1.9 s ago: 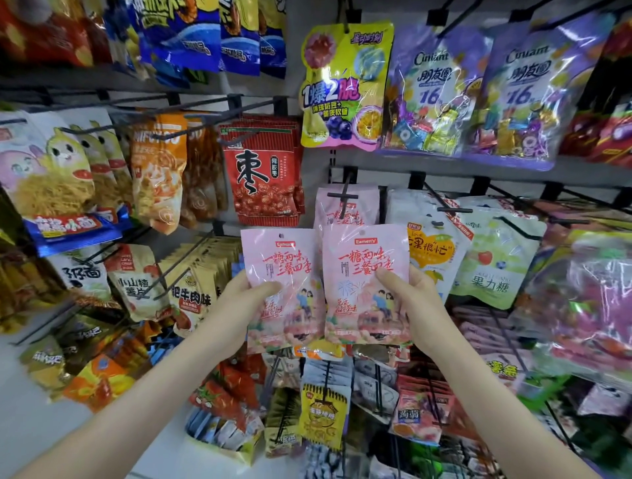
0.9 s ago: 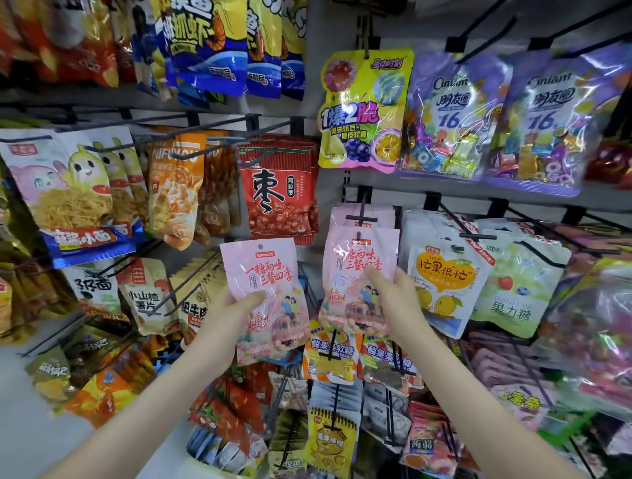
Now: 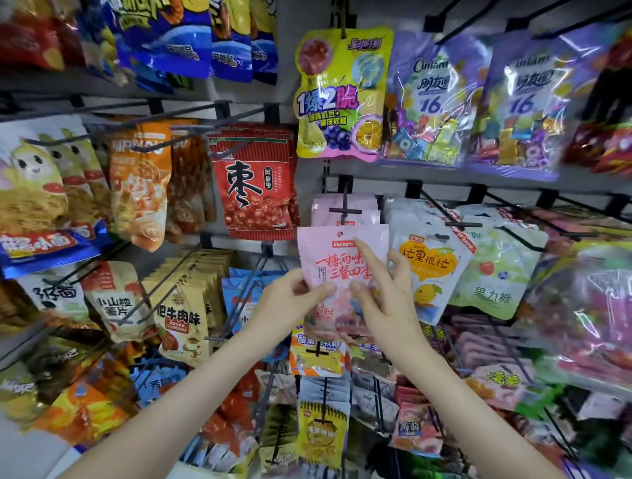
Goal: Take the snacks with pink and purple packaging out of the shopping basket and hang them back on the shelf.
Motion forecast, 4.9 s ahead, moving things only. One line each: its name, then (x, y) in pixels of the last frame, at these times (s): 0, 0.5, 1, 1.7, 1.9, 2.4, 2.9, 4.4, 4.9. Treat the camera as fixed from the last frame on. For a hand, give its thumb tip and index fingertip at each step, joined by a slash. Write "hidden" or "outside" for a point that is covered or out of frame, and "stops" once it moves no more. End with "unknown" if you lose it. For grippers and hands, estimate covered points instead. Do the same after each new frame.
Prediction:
pink candy pouch: (344, 278) (343, 272) (343, 245) hidden hidden hidden hidden (344, 219) (344, 219)
pink candy pouch: hidden hidden hidden outside outside outside outside (397, 410) (351, 289)
pink candy pouch: hidden hidden hidden hidden hidden hidden hidden (308, 428) (235, 289)
left hand: (333, 283)/(325, 286) (335, 278)/(307, 238) (331, 282)/(337, 238) outside outside outside outside (332, 440)/(291, 379) (227, 288)/(207, 266)
right hand: (356, 279)/(355, 241) (358, 274)/(356, 234) (343, 256)/(350, 217) outside outside outside outside (398, 445)/(405, 391) (345, 295)/(365, 263)

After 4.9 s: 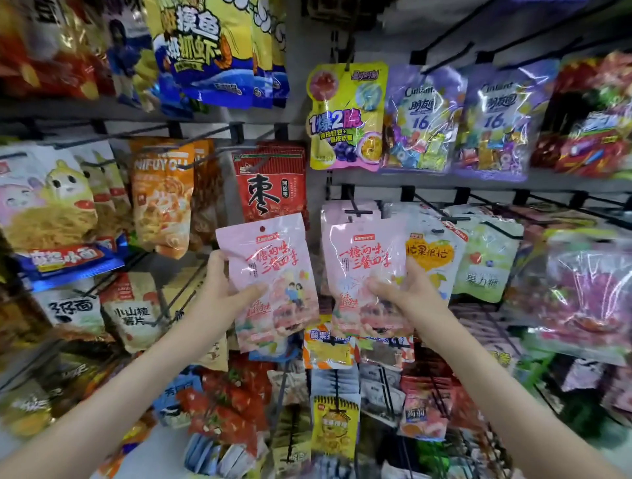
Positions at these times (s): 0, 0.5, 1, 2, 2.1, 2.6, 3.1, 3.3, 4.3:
pink candy pouch: (367, 277) (353, 273) (360, 274) (350, 220) (350, 220) (350, 220) (350, 220) (350, 220) hidden
pink candy pouch: (270, 281) (275, 290) (276, 293) (348, 282) (353, 276) (357, 265) (355, 273) (355, 266) (350, 243)
left hand: (262, 281)/(246, 262) (268, 290)/(252, 270) (274, 293)/(256, 272) (338, 271)/(335, 261) (340, 259)/(338, 263) (346, 249)/(322, 265) (342, 260)/(324, 272) (343, 256)/(322, 270) (349, 291)/(349, 252)
right hand: (365, 280)/(376, 255) (349, 276)/(365, 259) (355, 278)/(369, 258) (359, 269)/(366, 233) (367, 264)/(360, 236) (375, 257)/(371, 225) (372, 266)/(366, 239) (373, 263)/(369, 234) (357, 277)/(363, 243)

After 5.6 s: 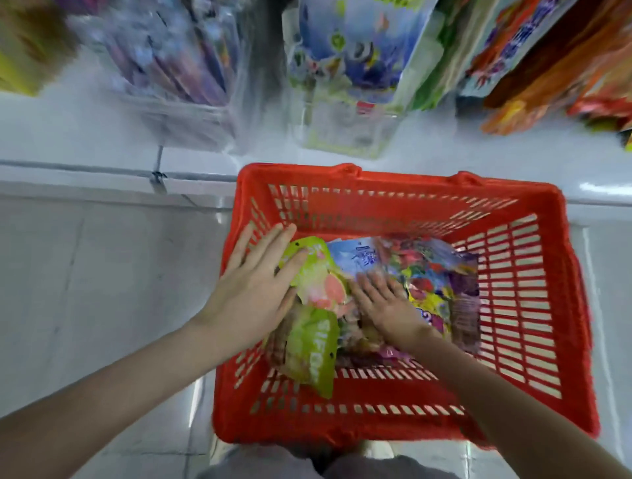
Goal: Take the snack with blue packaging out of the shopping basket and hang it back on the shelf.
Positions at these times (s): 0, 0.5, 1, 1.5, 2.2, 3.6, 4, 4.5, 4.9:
light blue candy pouch: (355, 261) (399, 265) hidden hidden hidden hidden hidden hidden hidden
left hand: (292, 289)/(297, 254) (422, 231)/(385, 272) unknown
right hand: (376, 302)/(356, 271) (556, 385)/(492, 309) unknown

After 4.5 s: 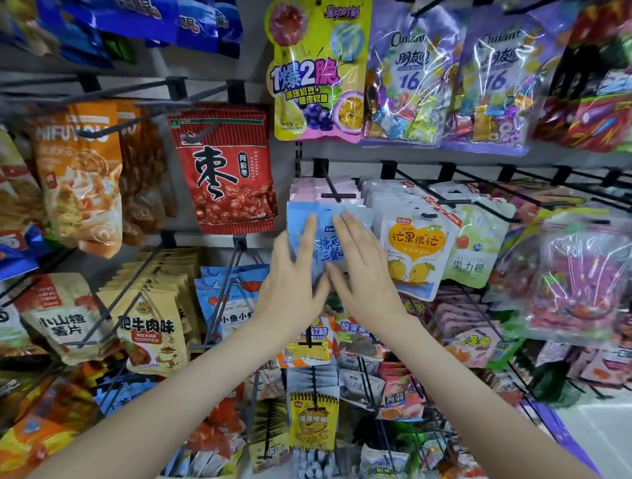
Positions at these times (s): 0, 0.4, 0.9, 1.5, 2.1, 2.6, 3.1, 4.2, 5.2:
light blue candy pouch: hidden hidden hidden outside outside outside outside (372, 409) (203, 308)
light blue candy pouch: hidden hidden hidden hidden hidden hidden hidden (431, 349) (251, 239)
light blue candy pouch: hidden hidden hidden hidden hidden hidden hidden (456, 420) (332, 259)
left hand: (330, 269)/(313, 211) (319, 263)/(309, 219) (354, 339)/(341, 295) outside outside outside outside (367, 429)/(347, 401) (188, 322)/(193, 313)
right hand: (332, 261)/(336, 216) (316, 255)/(332, 208) (360, 334)/(361, 296) outside outside outside outside (442, 398)/(433, 359) (355, 213)/(362, 206)

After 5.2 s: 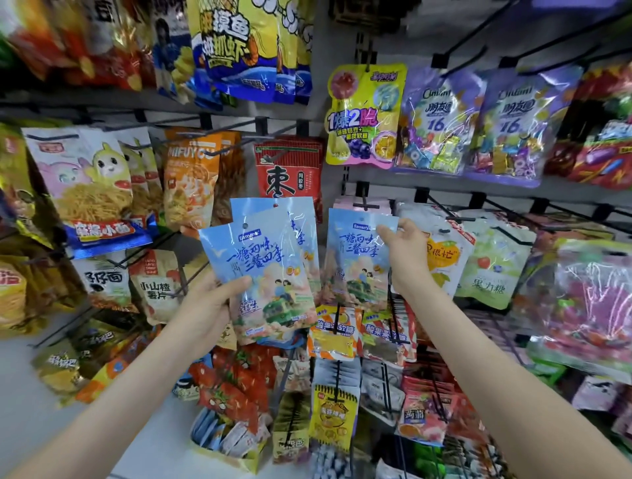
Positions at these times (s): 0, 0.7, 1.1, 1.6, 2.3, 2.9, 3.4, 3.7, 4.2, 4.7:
light blue candy pouch: (260, 276) (270, 276) (278, 276) (280, 277) (291, 289) (323, 311) (292, 281) (302, 280) (342, 285) (362, 262)
light blue candy pouch: (299, 229) (303, 233) (312, 236) (313, 239) (324, 250) (367, 289) (363, 268) (361, 263) (356, 219) hidden
light blue candy pouch: (359, 258) (361, 259) (359, 259) (359, 260) (363, 256) (358, 227) hidden hidden hidden hidden
left hand: (251, 278)/(255, 274) (258, 278)/(263, 265) (265, 279)/(271, 266) (268, 281)/(275, 267) (279, 288)/(285, 272) (310, 313)/(312, 304) (280, 285)/(287, 271) (290, 283)/(296, 269) (333, 277)/(338, 265) (355, 257)/(351, 217)
right hand: (380, 222)/(388, 219) (381, 231)/(364, 226) (382, 238)/(366, 218) (374, 235)/(370, 215) (353, 240)/(363, 211) (366, 267)/(369, 253) (366, 237)/(383, 230) (368, 231)/(383, 229) (348, 259)/(346, 234) (374, 247)/(368, 214)

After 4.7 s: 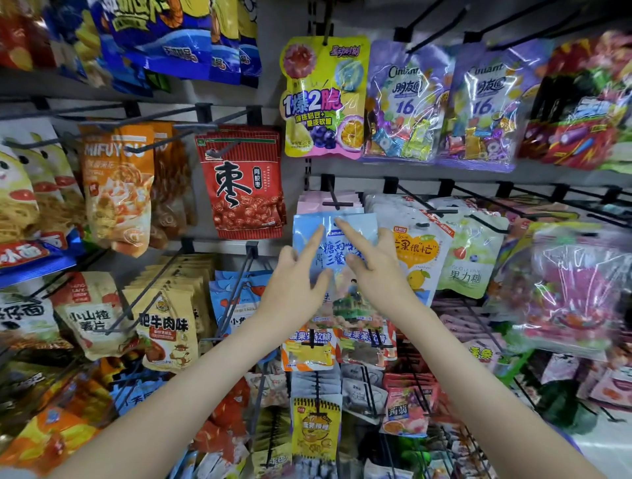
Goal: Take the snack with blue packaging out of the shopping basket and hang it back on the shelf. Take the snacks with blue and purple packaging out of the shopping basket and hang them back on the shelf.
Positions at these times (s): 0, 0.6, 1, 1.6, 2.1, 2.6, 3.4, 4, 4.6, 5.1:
light blue candy pouch: (338, 269) (334, 258) (331, 245) hidden hidden hidden hidden hidden (395, 309) hidden
blue and purple Cerlium candy bag: hidden hidden hidden outside outside outside outside outside outside (339, 291)
blue and purple Cerlium candy bag: hidden hidden hidden hidden hidden hidden outside outside outside (448, 297)
left hand: (330, 264)/(321, 218) (328, 269)/(319, 225) (334, 268)/(322, 230) outside outside outside outside outside outside (396, 312)/(360, 308)
right hand: (349, 250)/(340, 213) (336, 262)/(345, 222) (339, 258)/(340, 224) outside outside outside outside outside outside/(471, 418) (477, 240)/(462, 221)

